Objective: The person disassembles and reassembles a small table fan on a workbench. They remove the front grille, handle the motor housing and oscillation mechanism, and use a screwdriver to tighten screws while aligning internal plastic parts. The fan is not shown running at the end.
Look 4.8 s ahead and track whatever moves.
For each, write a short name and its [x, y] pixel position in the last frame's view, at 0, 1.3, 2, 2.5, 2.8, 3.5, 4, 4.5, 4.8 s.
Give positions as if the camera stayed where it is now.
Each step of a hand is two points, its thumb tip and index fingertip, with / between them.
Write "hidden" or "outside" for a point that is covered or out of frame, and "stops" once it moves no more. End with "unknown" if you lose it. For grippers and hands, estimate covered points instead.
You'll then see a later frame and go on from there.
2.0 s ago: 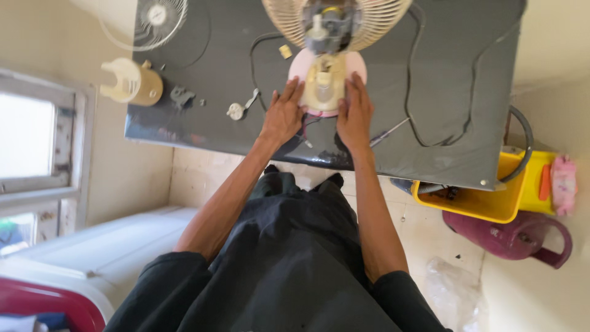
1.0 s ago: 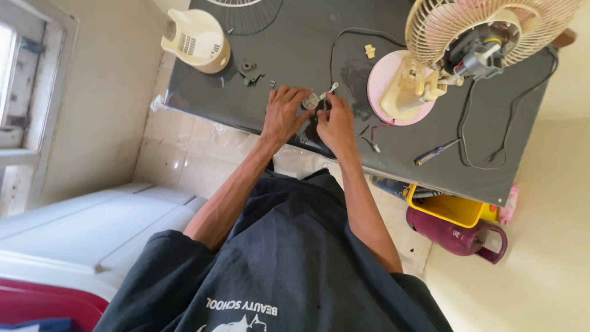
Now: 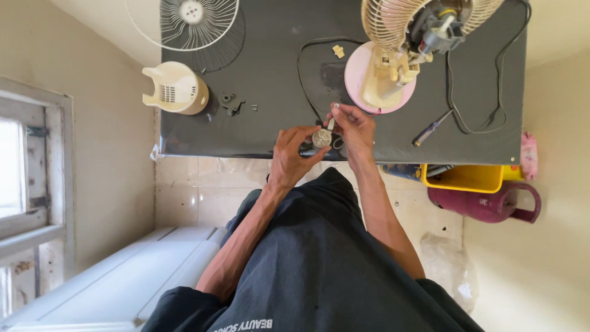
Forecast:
white oscillation gear with link arm: [324, 136] [399, 83] [404, 75] [406, 72] [407, 77] [409, 79] [402, 122] [372, 150] [335, 135]
left hand: [326, 150]/[318, 129] [452, 85]/[431, 67] [464, 70]/[436, 66] [464, 70]/[438, 65] [463, 77]/[444, 67] [449, 79]/[453, 67] [426, 125]/[431, 111] [400, 154]/[392, 135] [353, 135]/[347, 122]
right hand: [334, 110]/[332, 105] [460, 75]/[454, 72] [461, 62]/[455, 62] [458, 58]/[451, 58] [450, 60]/[438, 60] [439, 64]/[428, 65] [431, 102]/[425, 103] [398, 133]/[394, 131] [365, 126]/[364, 124]

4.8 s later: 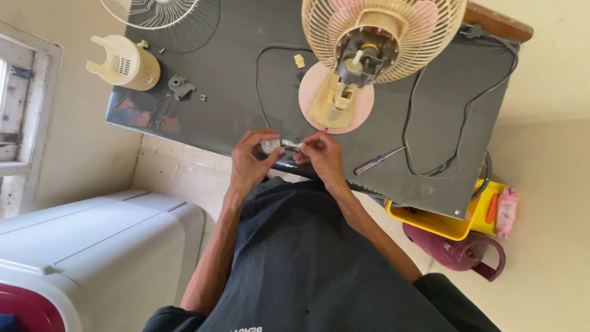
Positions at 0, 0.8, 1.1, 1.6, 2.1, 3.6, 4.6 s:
white oscillation gear with link arm: [274, 145] [229, 113] [229, 112] [233, 115] stops
fan head with cream grille, pink blades and motor: [378, 32] [378, 32] [378, 32] [378, 32] [385, 33] [375, 10] [325, 11]
left hand: [280, 150]/[276, 136] [241, 120]/[232, 104] [241, 121]/[227, 98] [250, 118]/[235, 99] [350, 20]/outside [342, 1]/outside [290, 9]/[290, 4]
right hand: [303, 144]/[303, 142] [255, 135]/[257, 131] [254, 135]/[258, 129] [330, 132]/[332, 129] [443, 54]/[455, 30] [358, 81]/[371, 74] [350, 85]/[360, 75]

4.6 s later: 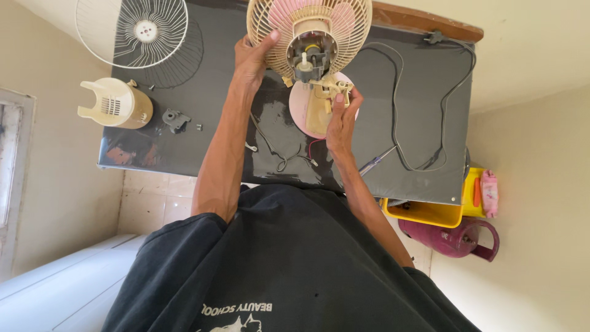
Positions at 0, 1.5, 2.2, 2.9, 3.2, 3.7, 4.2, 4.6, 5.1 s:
white oscillation gear with link arm: [250, 147] [250, 147] [250, 147] [250, 147] [250, 147] [250, 147] [250, 147] [250, 147] [237, 155]
fan head with cream grille, pink blades and motor: [310, 32] [337, 2] [332, 3] [322, 6] [321, 12] [322, 21] stops
pink fan base with cream neck: [322, 105] [326, 90] [326, 85] [323, 83] stops
left hand: [275, 34]/[273, 28] outside outside outside [277, 19]/outside [247, 63]/[223, 38] [226, 167]/[214, 156] [225, 154]/[207, 133] [238, 163]/[229, 146]
right hand: [343, 97]/[348, 85] [346, 84]/[352, 73] [340, 78]/[348, 67] [338, 85]/[345, 73] [339, 91]/[345, 80] [336, 114]/[342, 103] [291, 165]/[291, 156] [252, 159]/[249, 147] [261, 167]/[259, 162]

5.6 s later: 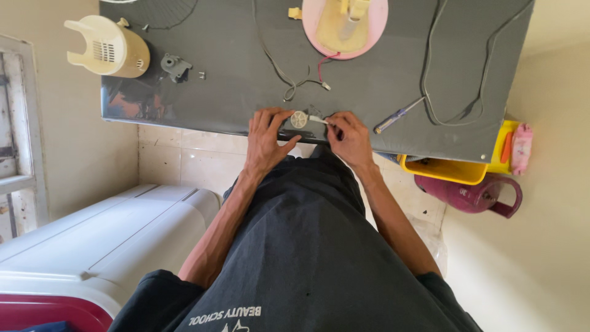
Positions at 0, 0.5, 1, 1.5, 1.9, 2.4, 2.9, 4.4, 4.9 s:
white oscillation gear with link arm: [301, 119] [356, 113] [429, 8] outside outside outside outside outside outside
left hand: [296, 139]/[291, 113] [328, 128]/[333, 109] [370, 52]/[367, 23] outside outside outside outside outside outside
right hand: [329, 127]/[327, 120] [361, 114]/[358, 106] [395, 28]/[396, 17] outside outside outside outside outside outside

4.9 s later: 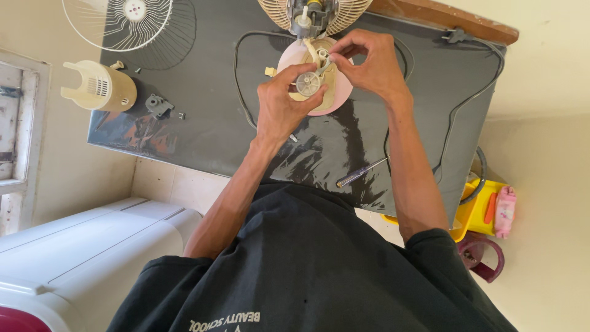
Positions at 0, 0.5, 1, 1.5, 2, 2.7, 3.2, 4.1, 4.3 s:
white oscillation gear with link arm: [310, 81] [318, 86] [317, 85] [318, 85] [315, 94] [302, 101] [302, 101] [274, 70] [273, 68]
purple-handled screwdriver: [360, 172] [360, 172] [360, 172] [360, 172] [360, 172] [360, 172] [355, 175] [364, 80] [348, 74]
left hand: [323, 89]/[313, 63] [336, 97]/[323, 68] [333, 93]/[323, 67] [331, 94]/[320, 68] [329, 102]/[317, 72] [297, 174]/[298, 168] [306, 162]/[308, 154] [299, 73]/[293, 50] [299, 71]/[296, 50]
right hand: [332, 58]/[335, 49] [331, 57]/[335, 49] [331, 58]/[333, 49] [359, 80]/[362, 67] [357, 153]/[356, 148] [348, 184]/[356, 174] [353, 185]/[366, 178] [390, 80]/[396, 71] [372, 74]/[381, 65]

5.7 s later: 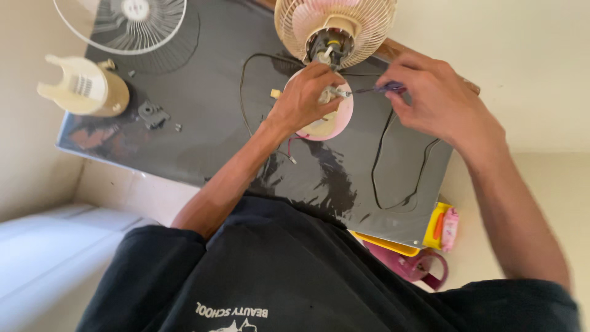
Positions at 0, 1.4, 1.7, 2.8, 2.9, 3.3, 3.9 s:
white oscillation gear with link arm: [327, 93] [339, 94] [339, 95] [344, 114] [346, 113] [352, 113] [359, 116]
purple-handled screwdriver: [383, 89] hidden hidden [392, 65] [391, 68] [397, 78] [398, 92]
left hand: [339, 100]/[341, 83] [342, 105]/[342, 96] [339, 104]/[342, 94] [336, 128]/[341, 107] [336, 127]/[342, 107] [339, 125]/[344, 95] [341, 125]/[348, 100]
right hand: [392, 97]/[385, 88] [374, 92]/[369, 78] [369, 89]/[374, 83] [377, 80]/[370, 64] [379, 78]/[375, 65] [381, 80]/[373, 60] [380, 77]/[383, 60]

